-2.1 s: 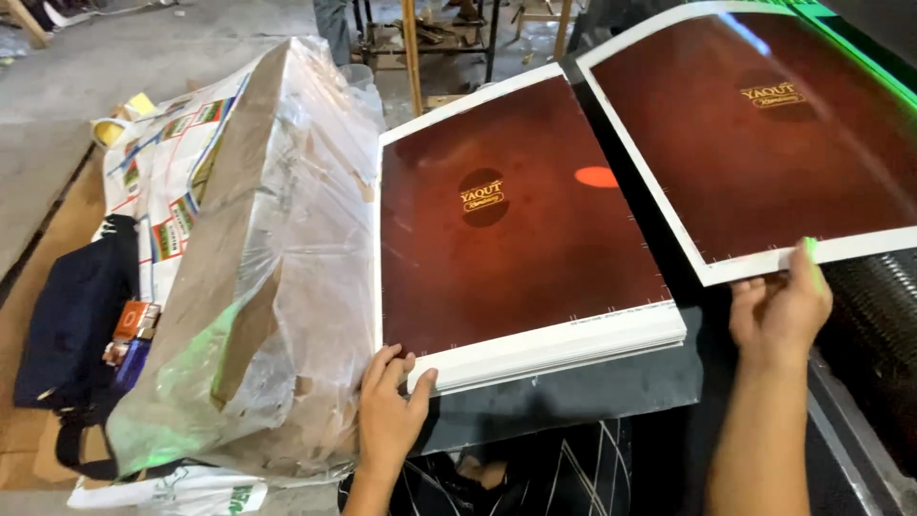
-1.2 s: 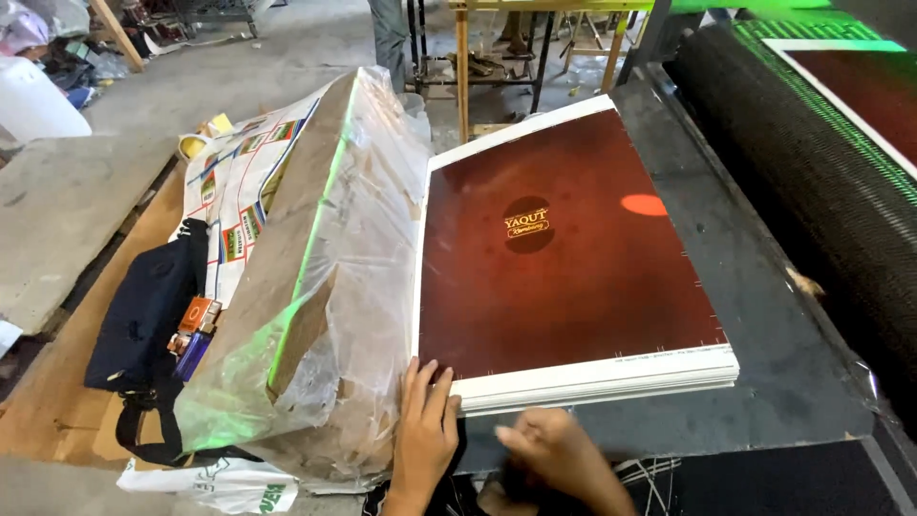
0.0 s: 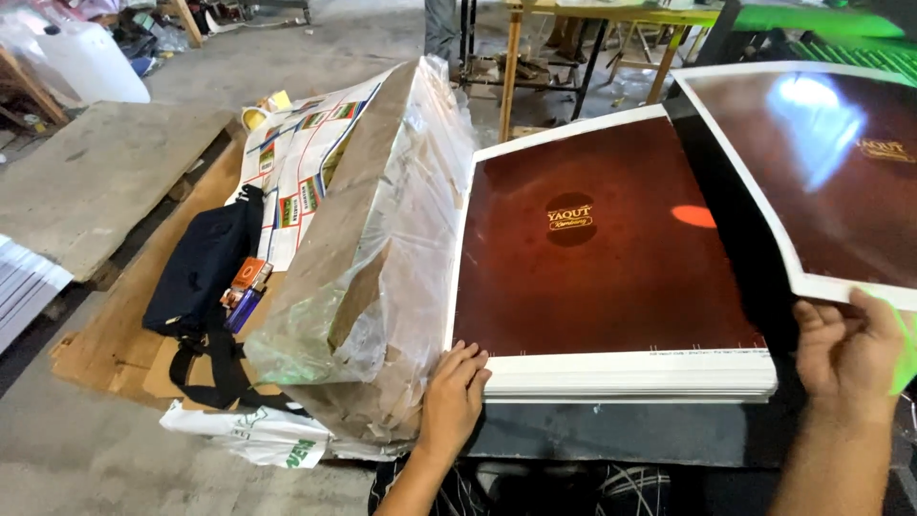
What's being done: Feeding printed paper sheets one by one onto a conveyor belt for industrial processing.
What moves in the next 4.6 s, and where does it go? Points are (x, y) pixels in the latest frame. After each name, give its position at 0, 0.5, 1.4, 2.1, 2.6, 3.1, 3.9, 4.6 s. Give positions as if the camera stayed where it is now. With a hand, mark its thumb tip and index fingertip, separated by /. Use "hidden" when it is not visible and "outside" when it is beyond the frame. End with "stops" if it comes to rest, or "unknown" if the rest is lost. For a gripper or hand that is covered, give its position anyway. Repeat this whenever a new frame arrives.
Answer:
dark red printed sheet: (845, 172) (644, 239) (591, 245) (591, 245) (591, 245) hidden hidden hidden
dark red printed sheet: hidden outside outside (914, 187) (657, 239) (588, 245) stops
dark red printed sheet: hidden hidden hidden hidden outside outside outside (834, 209)
left hand: (485, 371)/(484, 355) (475, 369)/(457, 329) (490, 372)/(482, 351) (490, 375)/(481, 353) (493, 378)/(477, 339) (496, 375)/(487, 349) (491, 374)/(483, 356) (493, 376)/(484, 359)
right hand: (856, 304)/(855, 289) (515, 376)/(515, 380) outside/(898, 370) (835, 305)/(858, 291) (539, 382)/(544, 384) (608, 427)/(608, 439) outside/(910, 318) (720, 335)/(694, 346)

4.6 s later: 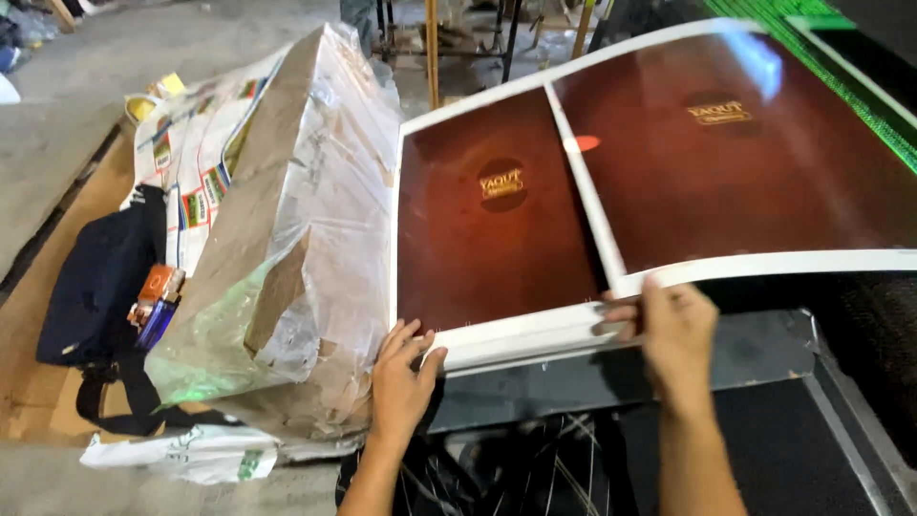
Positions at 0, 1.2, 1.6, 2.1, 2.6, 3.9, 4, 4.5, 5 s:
dark red printed sheet: (731, 143) (521, 204) (521, 204) (521, 204) hidden hidden hidden hidden hidden
dark red printed sheet: (871, 60) (871, 60) (819, 113) (650, 176) (521, 205) stops
right hand: (646, 278)/(624, 292) (687, 346)/(680, 346) (798, 234)/(779, 240) (536, 318)/(542, 319) (516, 400)/(526, 416) (743, 315)/(733, 308) (741, 312)/(730, 304) (754, 294)/(743, 285) (764, 268)/(752, 258)

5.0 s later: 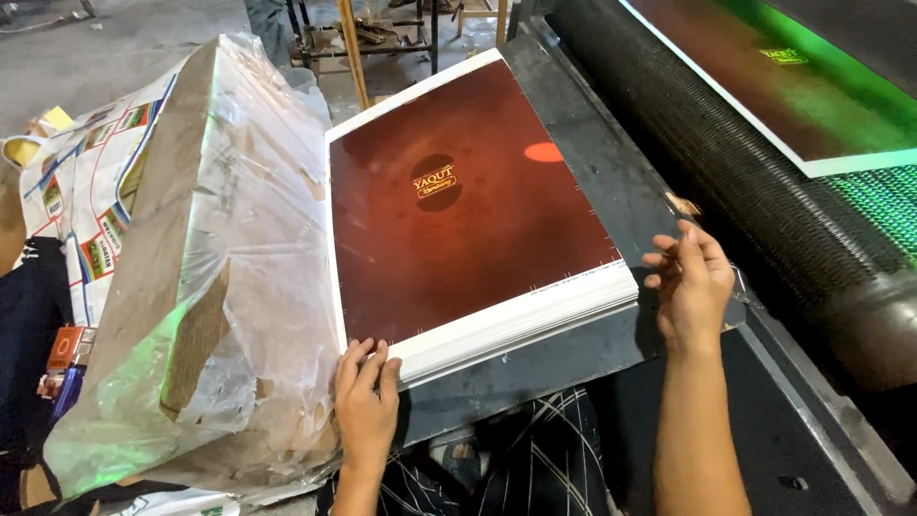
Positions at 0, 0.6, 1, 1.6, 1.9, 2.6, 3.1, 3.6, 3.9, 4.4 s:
dark red printed sheet: (785, 64) (730, 75) (673, 98) (522, 180) (461, 193) (454, 203) (454, 203) hidden hidden hidden
dark red printed sheet: hidden hidden hidden (737, 73) (737, 73) (737, 73) (671, 95) (468, 204) (458, 199) (458, 199)
left hand: (394, 359)/(382, 346) (395, 360)/(383, 344) (395, 360)/(384, 344) (393, 367)/(363, 331) (407, 370)/(385, 337) (392, 364)/(385, 352) (394, 362)/(387, 349) (393, 376)/(367, 339) (410, 367)/(392, 334) (403, 357)/(391, 344)
right hand: (691, 232)/(679, 224) (747, 191)/(701, 188) (650, 213)/(633, 222) (428, 350)/(427, 370) (462, 377)/(466, 390) (657, 318)/(648, 318) (673, 209)/(676, 210) (435, 366)/(445, 382) (469, 386)/(482, 404) (623, 341)/(619, 348)

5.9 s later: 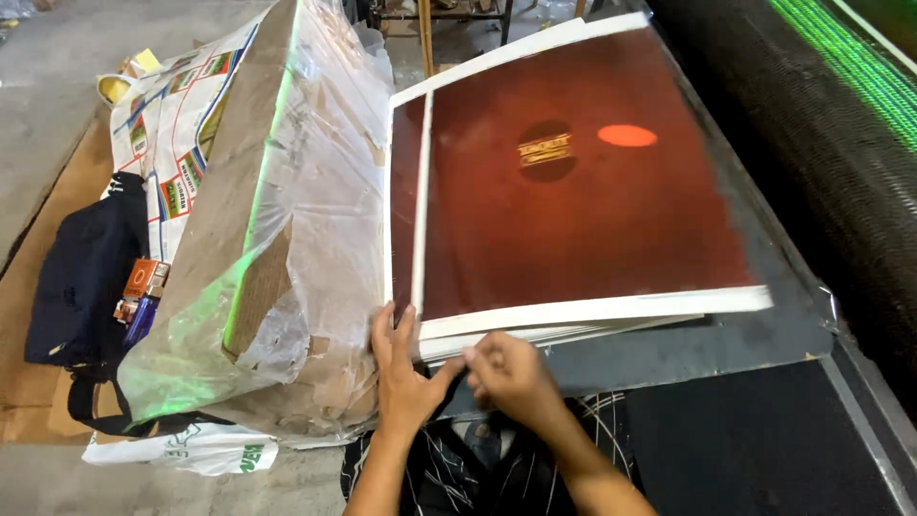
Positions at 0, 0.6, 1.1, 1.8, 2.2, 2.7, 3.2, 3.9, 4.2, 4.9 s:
dark red printed sheet: (566, 175) (502, 186) (502, 186) (502, 186) hidden hidden hidden hidden hidden hidden
dark red printed sheet: (888, 26) (888, 26) (888, 26) (734, 115) (557, 179) (518, 181) (518, 181) (518, 181) (518, 181) hidden
dark red printed sheet: hidden hidden hidden outside outside outside outside (792, 81) (625, 144) (519, 180)
left hand: (457, 354)/(412, 309) (442, 341)/(431, 322) (441, 339)/(432, 322) (441, 340)/(432, 323) (447, 362)/(416, 310) (434, 336)/(428, 318) (430, 334)/(426, 317) (428, 336)/(422, 320) (427, 338)/(422, 321) (437, 336)/(427, 316)
right hand: (470, 351)/(476, 357) (572, 375)/(567, 373) (725, 326)/(720, 326) (646, 264)/(657, 257) (462, 352)/(467, 349) (542, 399)/(540, 396) (775, 317)/(761, 310) (750, 218)/(765, 203) (540, 308)/(565, 282) (544, 383)/(542, 382)

